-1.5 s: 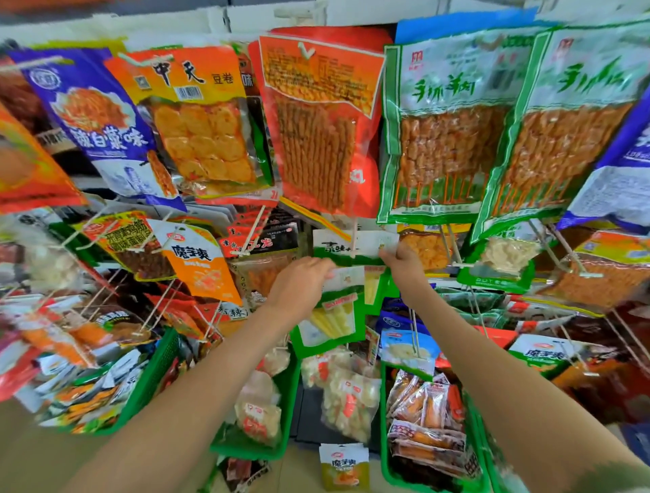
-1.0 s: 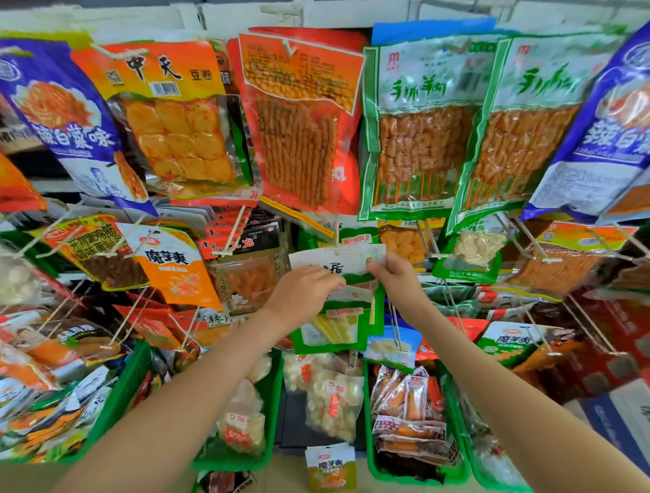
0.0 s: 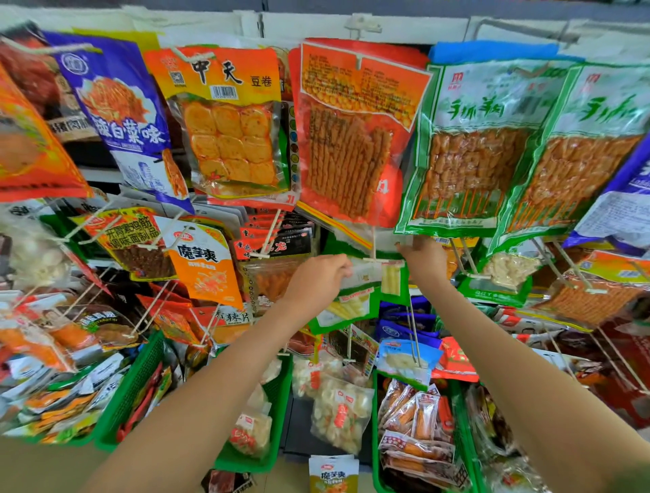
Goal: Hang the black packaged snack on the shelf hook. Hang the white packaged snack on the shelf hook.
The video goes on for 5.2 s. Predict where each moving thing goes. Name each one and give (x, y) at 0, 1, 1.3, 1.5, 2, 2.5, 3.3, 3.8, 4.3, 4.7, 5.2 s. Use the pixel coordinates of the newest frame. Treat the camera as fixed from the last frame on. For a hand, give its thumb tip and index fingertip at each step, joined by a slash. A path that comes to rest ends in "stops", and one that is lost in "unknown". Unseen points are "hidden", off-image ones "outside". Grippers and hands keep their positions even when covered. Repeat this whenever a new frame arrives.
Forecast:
green bamboo shoot packet: (343, 303) (377, 303) (372, 307) (369, 309) (365, 277) (359, 277) stops
orange-topped packet of brown sticks: (350, 147) (350, 147) (350, 147) (350, 147) (350, 147) (352, 142) (360, 184) (338, 222) (440, 292) (597, 390) outside
left hand: (348, 264)/(348, 267) (367, 260)/(360, 263) (364, 262)/(365, 266) (362, 258)/(364, 257) (337, 239)/(338, 244) (343, 185)/(335, 161) (330, 205)/(338, 197) (328, 218)/(330, 202) (437, 316)/(440, 296) (625, 355)/(616, 316) outside/(639, 365)
right hand: (400, 243)/(404, 250) (391, 262)/(392, 257) (387, 265)/(389, 265) (385, 264)/(386, 264) (394, 246)/(393, 241) (364, 155)/(387, 140) (411, 163)/(412, 161) (381, 193)/(379, 194) (408, 296)/(429, 255) (633, 347)/(612, 349) outside

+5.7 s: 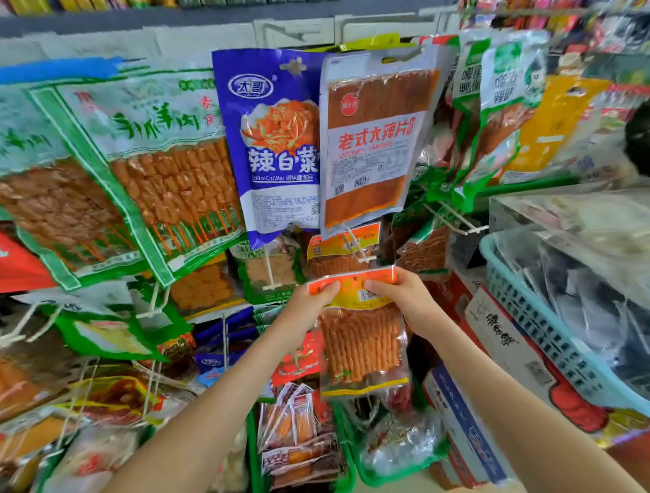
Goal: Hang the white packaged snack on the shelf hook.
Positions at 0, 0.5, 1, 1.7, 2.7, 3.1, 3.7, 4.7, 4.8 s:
orange-topped packet of brown sticks: (361, 333) (366, 303) (365, 301) (357, 286) (344, 273) stops
green and white konjac packet: (351, 340) (351, 340) (351, 340) (351, 340) (351, 340) (351, 340) (362, 334) (330, 399) (318, 400)
left hand: (341, 281)/(345, 285) (350, 253)/(353, 253) (349, 257)/(349, 258) (339, 253)/(337, 256) (322, 358)/(321, 355) (337, 368)/(336, 359) (340, 333)/(343, 315) (322, 388)/(320, 390) (308, 390)/(312, 393)
right hand: (364, 283)/(365, 277) (365, 253)/(361, 253) (362, 259)/(359, 256) (360, 247)/(369, 255) (363, 357)/(364, 352) (387, 365)/(390, 358) (378, 342)/(374, 337) (332, 389)/(335, 395) (319, 387)/(319, 390)

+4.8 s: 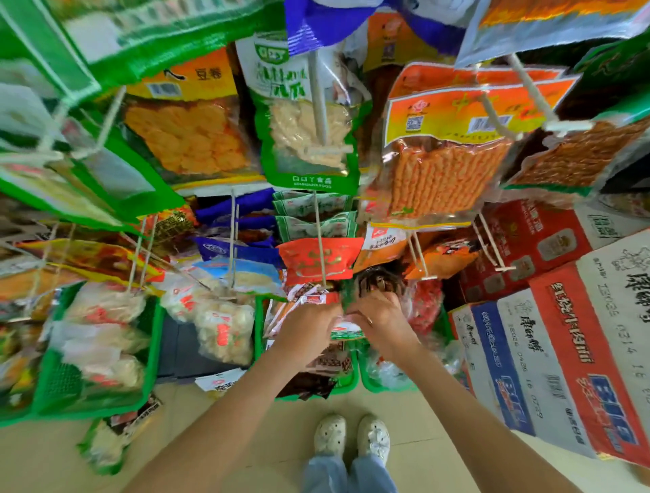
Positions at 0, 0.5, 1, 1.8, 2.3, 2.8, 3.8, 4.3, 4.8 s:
green and white konjac packet: (346, 327) (302, 304) (310, 353) outside (183, 453) (217, 411) (220, 439) stops
small red snack packet: (319, 259) (311, 259) (329, 328) (224, 448) (209, 431) (233, 397) stops
light blue snack packet: (244, 278) (244, 278) (244, 278) (244, 278) (244, 278) (244, 278) (238, 283) (235, 346) (225, 351)
purple spicy cabbage packet: (236, 252) (236, 252) (236, 252) (236, 252) (236, 252) (237, 253) (239, 256) (202, 296) (197, 305)
left hand: (335, 312)/(338, 316) (278, 300)/(278, 304) (270, 349)/(279, 338) outside (161, 460)/(181, 438) (206, 416)/(209, 404) (234, 278)/(207, 259) (213, 302)/(190, 279) (193, 308)/(189, 308)
right hand: (350, 312)/(349, 314) (327, 254)/(325, 234) (332, 316)/(329, 315) outside/(207, 489) (189, 446)/(184, 434) (225, 433)/(224, 423) (248, 275)/(256, 269) (259, 316)/(253, 308) (261, 319)/(260, 309)

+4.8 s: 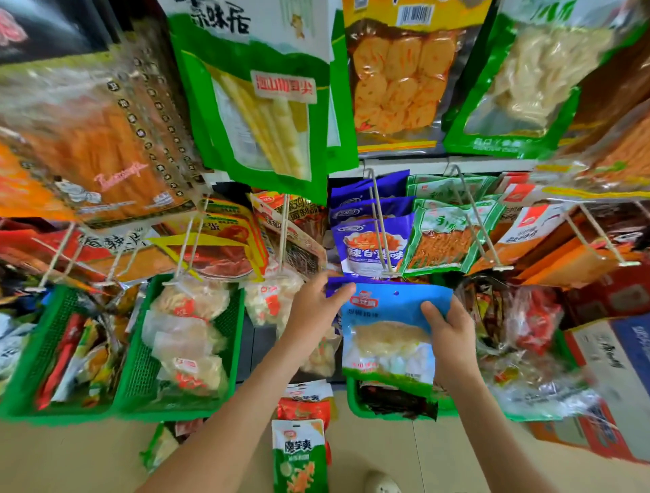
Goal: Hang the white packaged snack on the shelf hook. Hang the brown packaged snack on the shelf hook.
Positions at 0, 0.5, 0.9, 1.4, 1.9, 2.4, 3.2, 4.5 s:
light blue snack packet: (390, 335) (393, 308) (395, 310) (400, 299) (419, 318) (468, 341) hidden hidden
purple spicy cabbage packet: (350, 283) (349, 271) (355, 277) (360, 270) (350, 258) stops
left hand: (351, 284)/(349, 283) (338, 262)/(344, 268) (345, 261)/(352, 270) (347, 248)/(349, 254) (370, 300)/(368, 279) (428, 242)/(408, 266) unknown
right hand: (425, 302)/(420, 291) (418, 277)/(409, 268) (421, 279)/(413, 270) (422, 269)/(413, 267) (440, 302)/(429, 297) (546, 262)/(554, 196) unknown

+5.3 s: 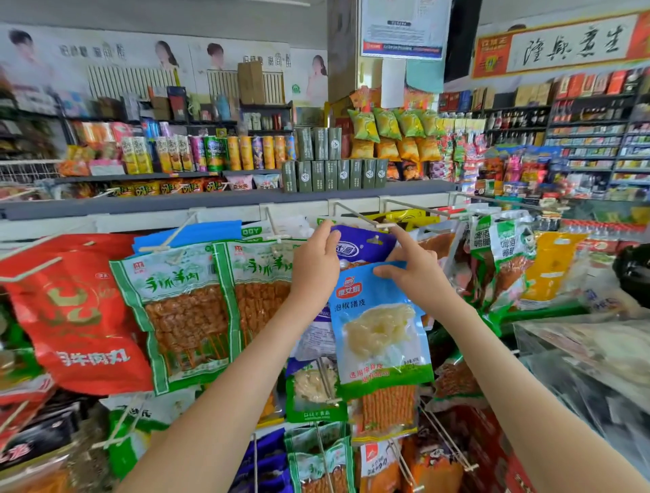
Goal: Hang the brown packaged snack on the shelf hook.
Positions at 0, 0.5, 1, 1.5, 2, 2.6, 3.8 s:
light blue snack packet: (379, 329) (386, 350) (391, 336) (363, 287) (358, 315) (332, 347) hidden
purple spicy cabbage packet: (345, 264) (318, 326) (284, 370) (288, 367) (314, 382) (271, 397) outside
left hand: (334, 228)/(331, 218) (316, 253)/(331, 258) (264, 283)/(262, 310) (261, 270)/(277, 283) (285, 299)/(300, 302) (223, 324)/(212, 311) outside
right hand: (378, 262)/(388, 222) (377, 282)/(381, 263) (396, 274)/(392, 273) (383, 231)/(381, 231) (354, 290)/(353, 294) (311, 286)/(338, 257) outside

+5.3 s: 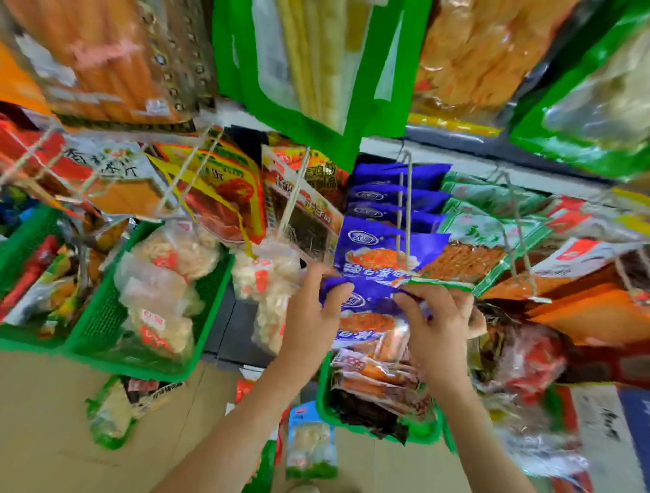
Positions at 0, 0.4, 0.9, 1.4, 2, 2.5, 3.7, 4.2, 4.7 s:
purple spicy cabbage packet: (366, 315) (381, 290) (385, 273) (388, 284) (362, 334) (383, 317) (493, 229) hidden hidden
left hand: (349, 285)/(342, 286) (364, 250)/(353, 260) (368, 238)/(357, 239) (368, 255)/(359, 255) (400, 363)/(409, 335) (372, 277)/(369, 270) (567, 98)/(524, 97) unknown
right hand: (396, 294)/(397, 291) (412, 259)/(411, 260) (414, 256)/(410, 256) (418, 270)/(432, 256) (391, 322)/(382, 323) (408, 283)/(405, 290) (597, 178)/(584, 160) unknown

